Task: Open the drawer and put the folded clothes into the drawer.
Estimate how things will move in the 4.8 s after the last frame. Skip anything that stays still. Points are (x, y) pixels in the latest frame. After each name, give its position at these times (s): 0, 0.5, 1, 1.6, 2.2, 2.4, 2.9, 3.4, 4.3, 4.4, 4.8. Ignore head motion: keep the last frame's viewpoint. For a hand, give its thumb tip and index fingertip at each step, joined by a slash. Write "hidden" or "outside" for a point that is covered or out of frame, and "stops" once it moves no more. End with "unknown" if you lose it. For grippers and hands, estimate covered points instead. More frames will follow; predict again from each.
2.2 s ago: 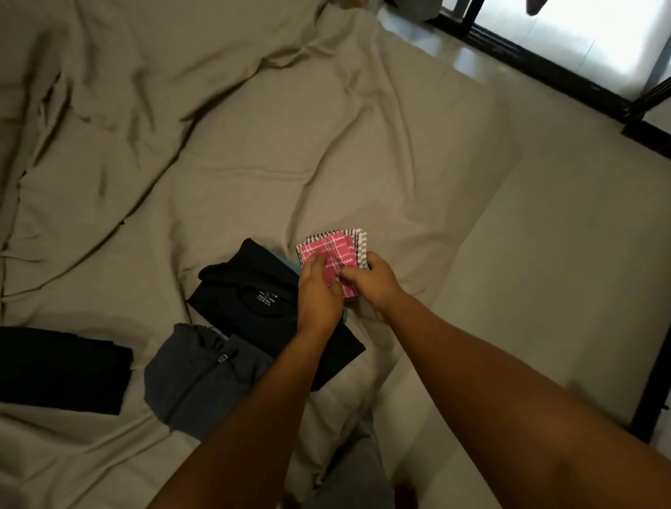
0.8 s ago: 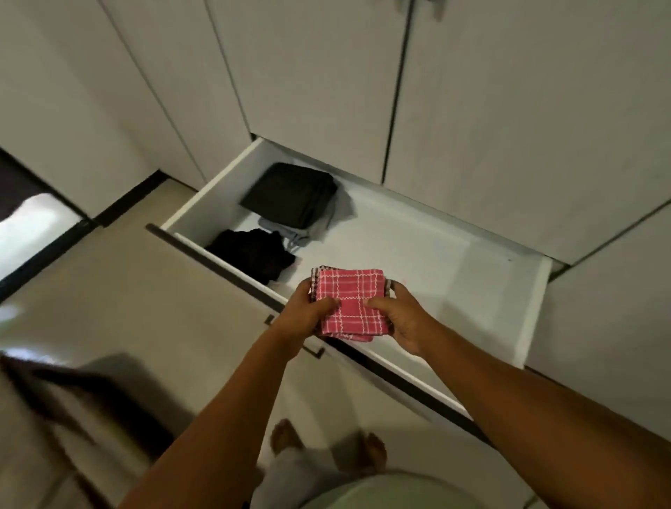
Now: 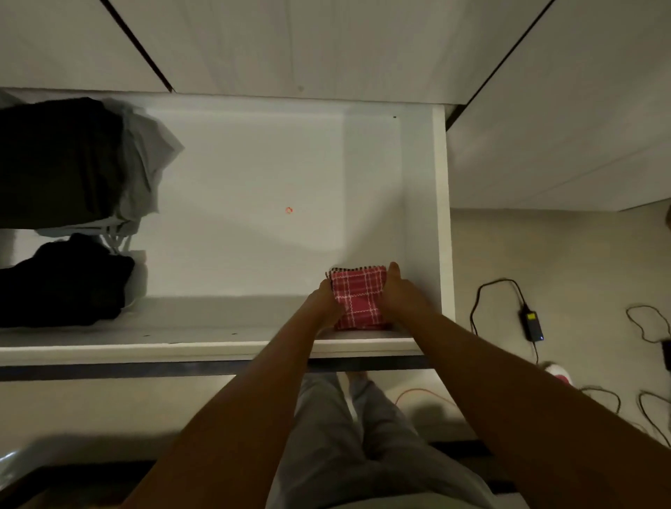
left hand: (346, 304)/(344, 292) (342, 303)/(327, 288) (261, 319)/(213, 284) outside outside outside outside outside outside outside outside
right hand: (371, 283)/(389, 264) (361, 307)/(375, 270) (243, 314)/(245, 262) outside outside outside outside outside outside outside (176, 505)/(173, 418)

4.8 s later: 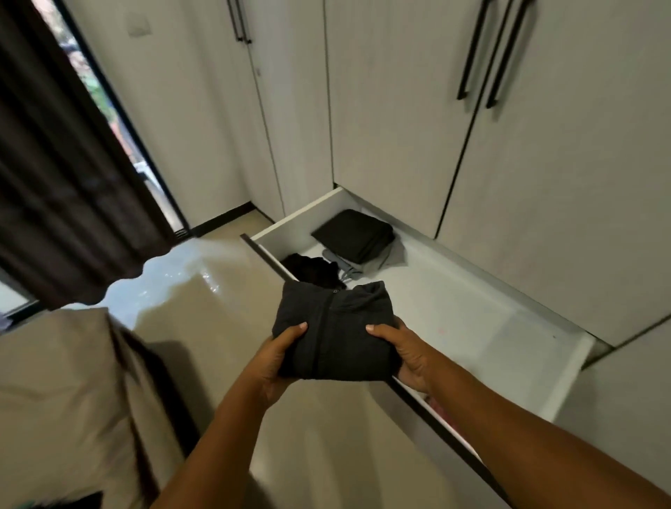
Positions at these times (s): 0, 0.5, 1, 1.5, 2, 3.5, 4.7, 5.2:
folded gray zip jacket: (335, 331) (414, 297) (417, 274) stops
folded black T-shirt with white label: (73, 502) (73, 502) (73, 502) (73, 502) (73, 502) (73, 502) outside outside
left hand: (314, 326)/(312, 323) (393, 283)/(391, 283) (401, 262)/(395, 261) (406, 266)/(391, 269) (401, 275)/(382, 262) outside outside outside
right hand: (367, 330)/(372, 317) (435, 309)/(440, 301) (428, 284)/(436, 280) (433, 281)/(446, 287) (424, 279)/(440, 274) outside outside outside

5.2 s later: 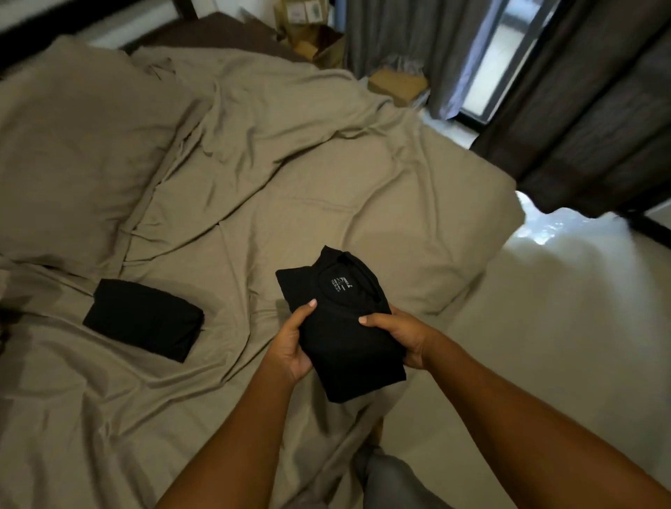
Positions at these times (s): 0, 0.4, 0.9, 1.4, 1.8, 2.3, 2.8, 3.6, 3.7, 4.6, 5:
folded black T-shirt with white label: (342, 324) (395, 380) outside outside outside outside outside outside stops
left hand: (323, 305)/(332, 303) (380, 351)/(386, 329) outside outside outside outside outside outside outside (258, 394)/(220, 352) (178, 396)/(135, 385)
right hand: (359, 326)/(354, 309) (435, 401)/(427, 364) outside outside outside outside outside outside outside (256, 409)/(278, 351) (174, 402)/(183, 347)

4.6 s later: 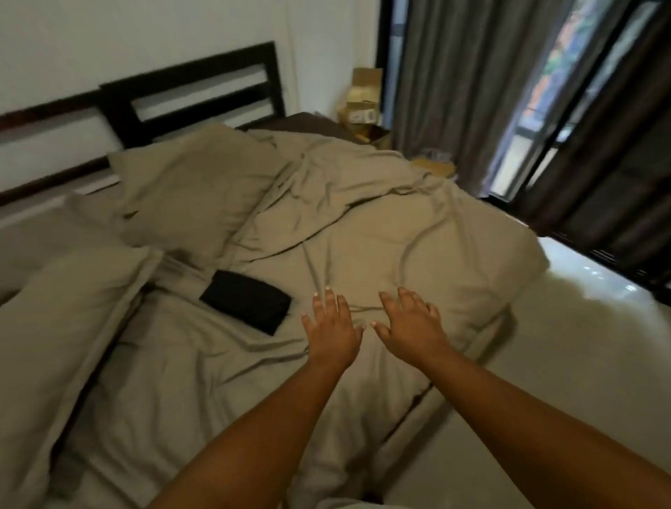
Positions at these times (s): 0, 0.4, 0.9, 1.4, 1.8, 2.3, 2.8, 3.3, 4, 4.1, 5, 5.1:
narrow folded black garment: (246, 300) (246, 300) (241, 292) (243, 296) (288, 310) (357, 271) (549, 315) outside outside outside outside outside
left hand: (360, 322)/(332, 295) (293, 333)/(260, 324) (267, 316)/(245, 313) (247, 309)/(248, 313) (269, 310)/(286, 312) (346, 268)/(349, 263) (533, 294)/(532, 289) outside outside outside outside outside
right hand: (366, 320)/(378, 290) (299, 326)/(302, 296) (266, 310)/(274, 293) (260, 308)/(263, 301) (301, 308)/(296, 301) (391, 280)/(380, 280) (601, 365)/(605, 345) outside outside outside outside outside

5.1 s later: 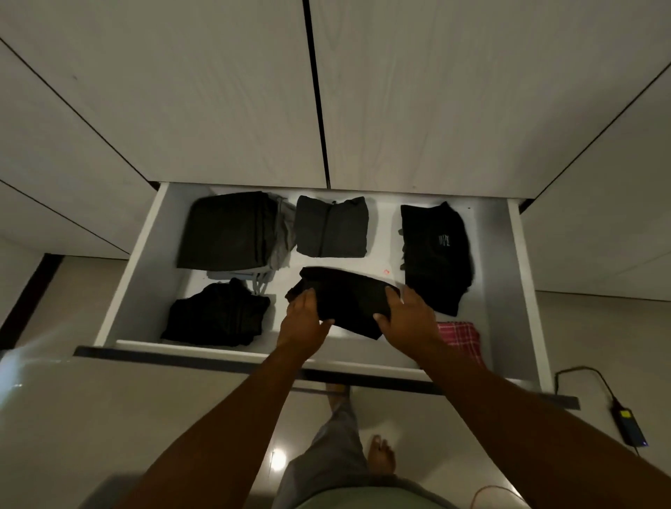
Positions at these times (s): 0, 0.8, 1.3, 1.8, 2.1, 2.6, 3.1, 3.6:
white wardrobe drawer: (330, 289) (337, 298) (336, 288) (333, 262) (330, 240) (329, 210) (334, 206) (333, 202)
left hand: (332, 321)/(312, 293) (315, 417)/(307, 368) (313, 411)/(309, 358) (317, 355)/(315, 304) (325, 304)/(322, 257) (323, 250)/(315, 222) (313, 229)/(308, 196) (313, 217)/(304, 186)
right hand: (375, 313)/(391, 287) (379, 429)/(383, 378) (384, 421)/(381, 366) (386, 359)/(383, 311) (379, 305)/(385, 265) (368, 245)/(372, 221) (358, 227)/(370, 199) (353, 216)/(361, 193)

